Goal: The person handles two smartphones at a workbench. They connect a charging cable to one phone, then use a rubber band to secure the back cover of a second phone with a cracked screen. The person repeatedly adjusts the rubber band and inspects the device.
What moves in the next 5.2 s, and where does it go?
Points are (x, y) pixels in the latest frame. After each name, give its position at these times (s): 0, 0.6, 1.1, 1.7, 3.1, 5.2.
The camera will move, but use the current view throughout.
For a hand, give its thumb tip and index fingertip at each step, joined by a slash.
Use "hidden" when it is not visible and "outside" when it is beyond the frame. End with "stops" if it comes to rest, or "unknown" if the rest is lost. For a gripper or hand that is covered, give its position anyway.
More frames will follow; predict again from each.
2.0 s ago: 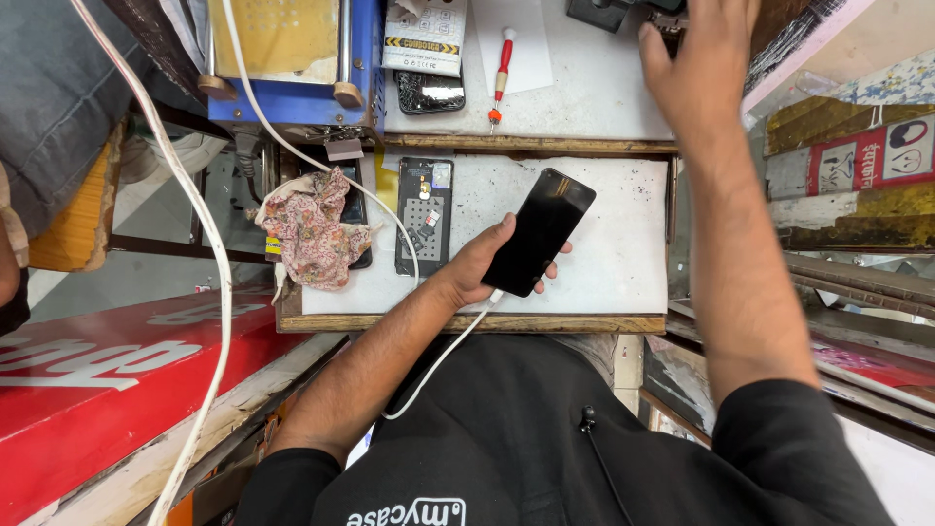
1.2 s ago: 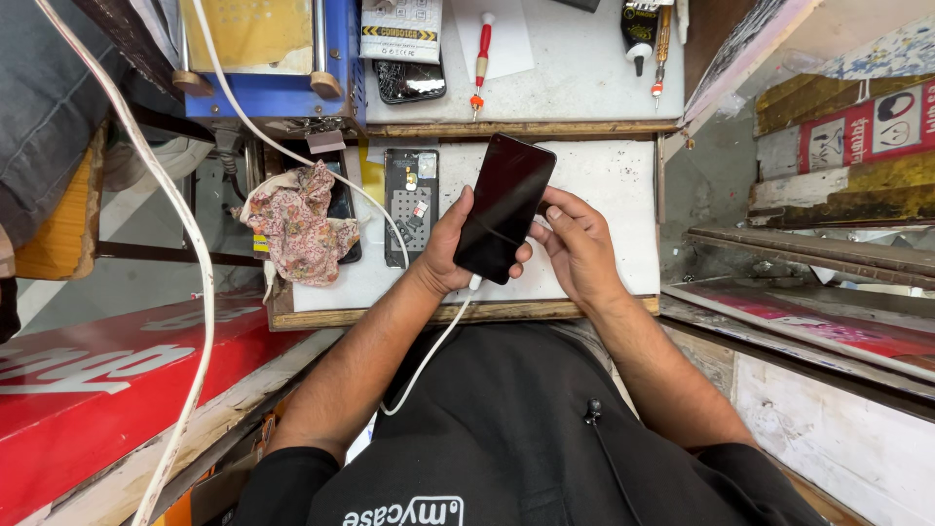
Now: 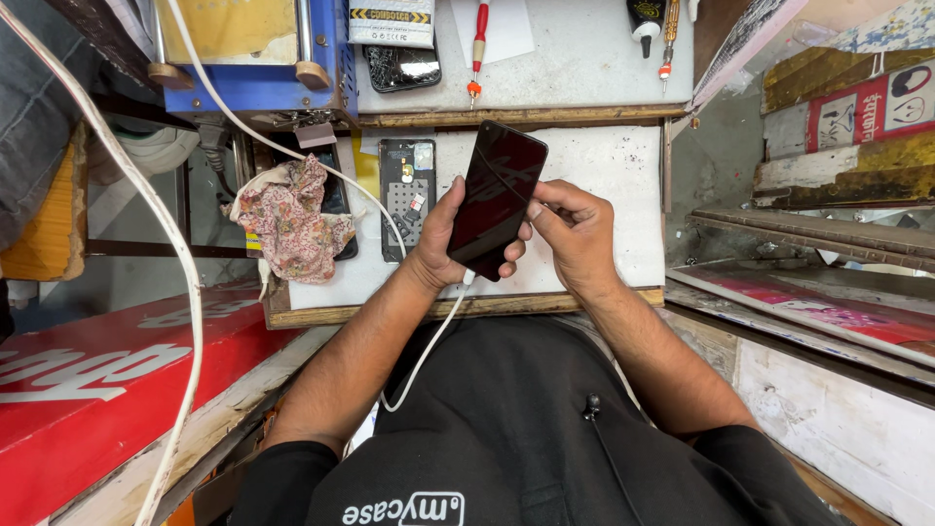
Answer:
black smartphone with open back: (497, 200) (501, 201) (500, 202) (494, 198) (532, 170) hidden
white charging cable: (386, 215) (387, 216) (385, 213) (380, 210) (382, 196) (386, 192)
left hand: (455, 175)/(527, 192) (456, 175)/(529, 192) (456, 177)/(528, 194) (455, 171)/(524, 190) (483, 232)/(473, 214) (505, 266)/(501, 254)
right hand: (534, 209)/(524, 191) (537, 211)/(530, 190) (535, 209)/(528, 192) (535, 204)/(518, 189) (548, 172)/(536, 158) outside

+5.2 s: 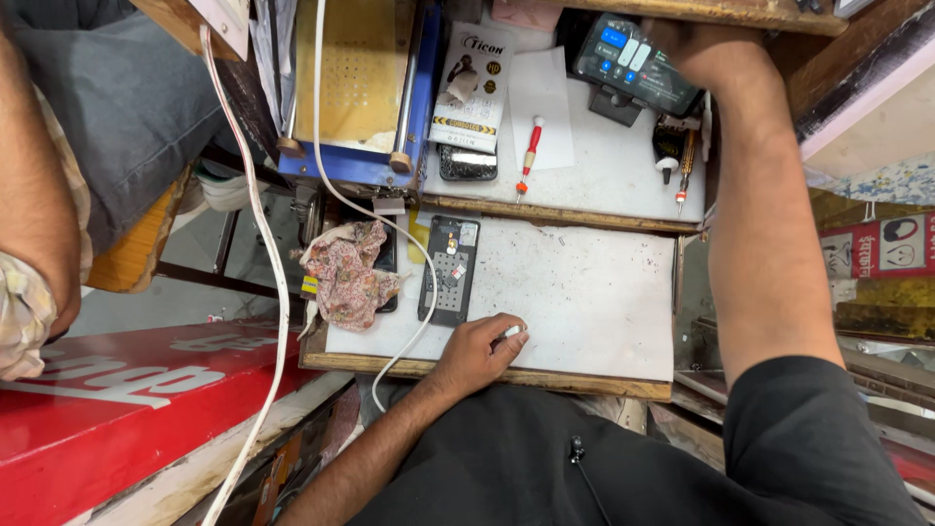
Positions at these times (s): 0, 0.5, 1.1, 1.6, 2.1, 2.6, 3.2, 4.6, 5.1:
white charging cable: (427, 256) (426, 252) (440, 251) (473, 247) (528, 253) (528, 250) (531, 243) (535, 234) (533, 235)
left hand: (525, 338)/(521, 326) (521, 330)/(517, 321) (543, 301)/(558, 291) (605, 182)/(610, 161) (601, 79)/(673, 11) (585, 71)/(667, 15) (597, 88)/(658, 16) (602, 76)/(675, 21) (535, 190)/(534, 151)
right hand: (641, 36)/outside (674, 54)/(674, 32) (704, 47)/(695, 26) (621, 192)/(620, 170) (696, 114)/(710, 108) (696, 127)/(711, 100) (703, 116)/(709, 87) (683, 80)/(721, 13) (675, 70)/(699, 41)

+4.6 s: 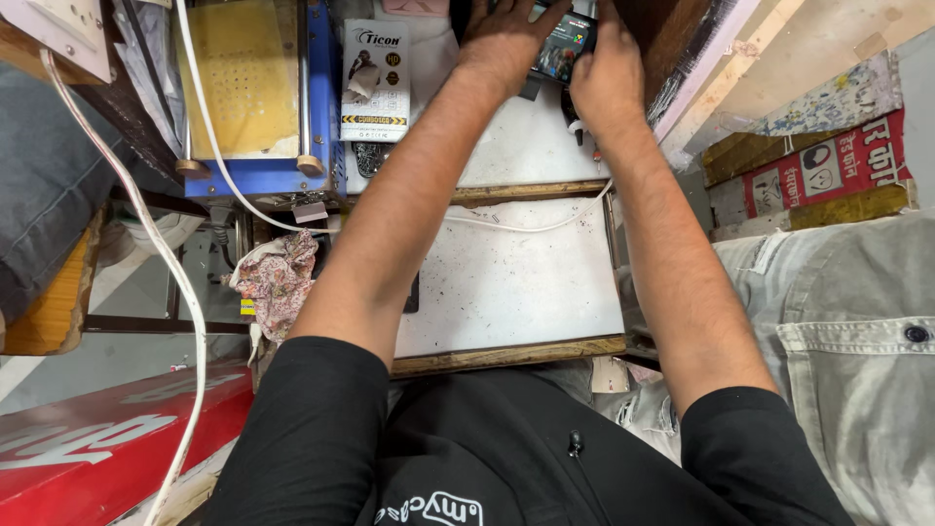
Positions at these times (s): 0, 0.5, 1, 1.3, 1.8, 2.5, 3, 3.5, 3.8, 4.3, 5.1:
white charging cable: (467, 221) (467, 220) (424, 223) stops
black phone inner back frame: (412, 292) (412, 292) (412, 292) (384, 266) (459, 274) (474, 270) (474, 270) (474, 270) (465, 274) (457, 282) (420, 265)
pink floral cloth: (275, 281) (275, 281) (275, 281) (275, 281) (275, 281) (304, 291) (448, 278) hidden hidden hidden hidden
clear plastic film: hidden hidden hidden hidden (376, 284) (376, 284) (376, 284) (390, 283) (397, 283) (285, 258) (283, 265)
left hand: (513, 59)/outside (463, 179)/(454, 140) (398, 315)/(380, 291) (435, 301)/(392, 253) (475, 316)/(449, 258) (290, 305)/(291, 279) (450, 297)/(467, 268) (413, 271)/(404, 224) (403, 308)/(372, 255) (282, 276)/(234, 241) (419, 311)/(390, 259)
right hand: (587, 50)/outside (578, 42)/(594, 11) (584, 143)/(565, 111) (511, 284)/(492, 273) (532, 252)/(518, 223) (510, 282)/(493, 269) (461, 301)/(461, 222) (545, 296)/(537, 274) (511, 301)/(505, 288) (490, 315)/(489, 306) (514, 328)/(509, 303)

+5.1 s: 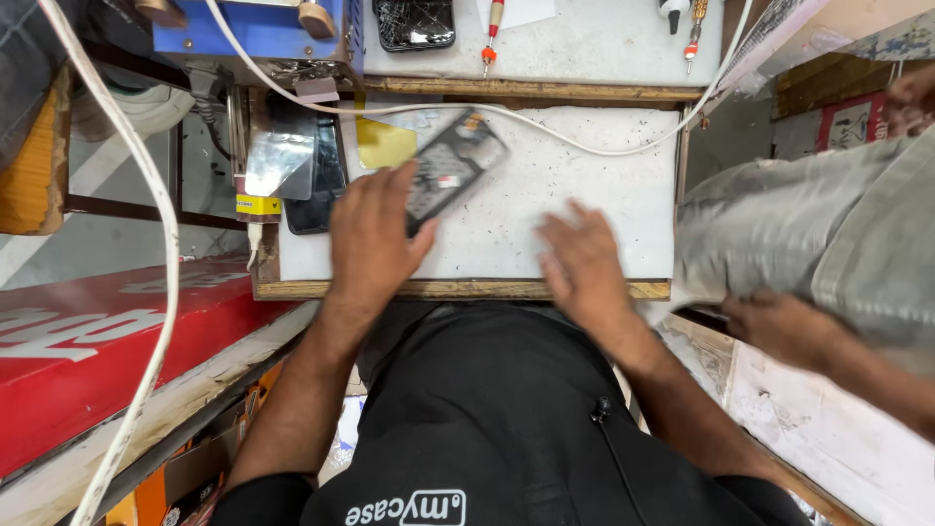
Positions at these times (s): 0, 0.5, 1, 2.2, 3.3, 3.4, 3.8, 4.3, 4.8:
black phone inner back frame: (446, 169) (407, 188) (422, 180) (460, 206) stops
left hand: (435, 225)/(407, 163) (417, 242)/(375, 196) (413, 242)/(398, 214) (424, 262)/(420, 194) (440, 259)/(432, 200) (439, 258)/(433, 201) (441, 256)/(436, 201) (441, 235)/(424, 188) (472, 40)/outside
right hand: (538, 255)/(536, 226) (548, 250)/(543, 219) (514, 248)/(506, 237) (562, 187)/(563, 179) (559, 204)/(563, 195) (557, 201)/(565, 193) (529, 201)/(536, 194) (549, 194)/(543, 184) (551, 195)/(559, 191)

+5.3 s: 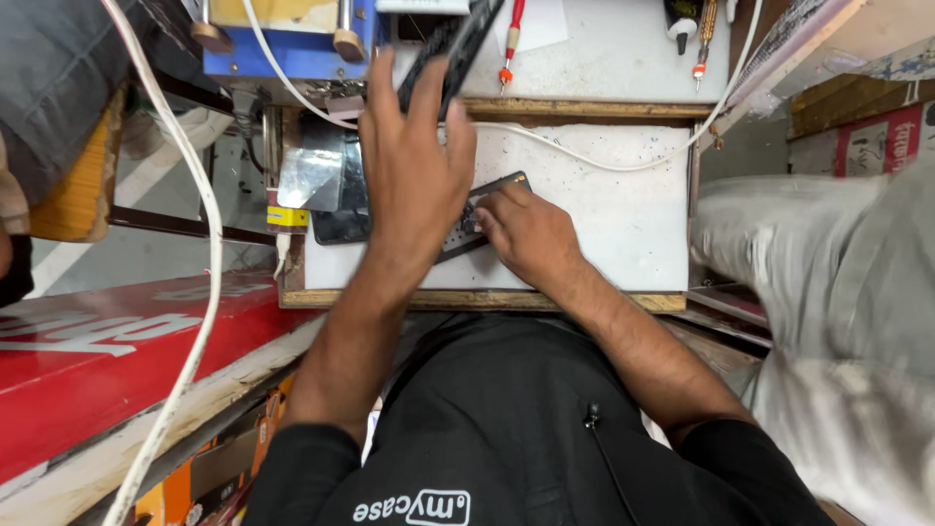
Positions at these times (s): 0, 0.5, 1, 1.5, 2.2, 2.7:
black smartphone with cracked screen: (453, 56) (542, 217) (550, 236) (578, 230) (533, 221) (506, 246)
left hand: (453, 115)/(433, 66) (514, 215)/(483, 159) (549, 236)/(536, 209) (562, 232)/(569, 207) (527, 219)/(524, 193) (478, 262)/(476, 256)
right hand: (484, 214)/(484, 203) (558, 200)/(530, 189) (575, 229)/(575, 203) (578, 229)/(583, 210) (542, 231)/(544, 205) (526, 253)/(516, 235)

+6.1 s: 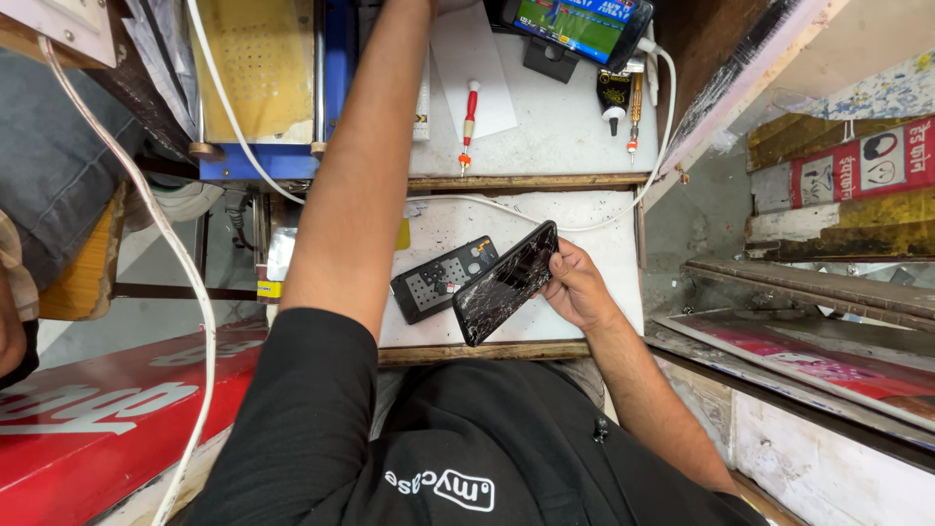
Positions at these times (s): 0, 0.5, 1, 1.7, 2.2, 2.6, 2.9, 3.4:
black smartphone with cracked screen: (505, 283) (492, 291) (489, 289) (489, 287) (492, 321) (492, 326) (433, 354) (468, 358)
orange rubber band: hidden hidden hidden (447, 222) (501, 250) (542, 272) (639, 250) (505, 306)
right hand: (556, 255)/(531, 252) (546, 266)/(525, 259) (543, 263)/(522, 258) (543, 266)/(527, 261) (556, 268)/(518, 272) (564, 263)/(564, 280) (781, 210)/(790, 247) (536, 308)/(547, 321)

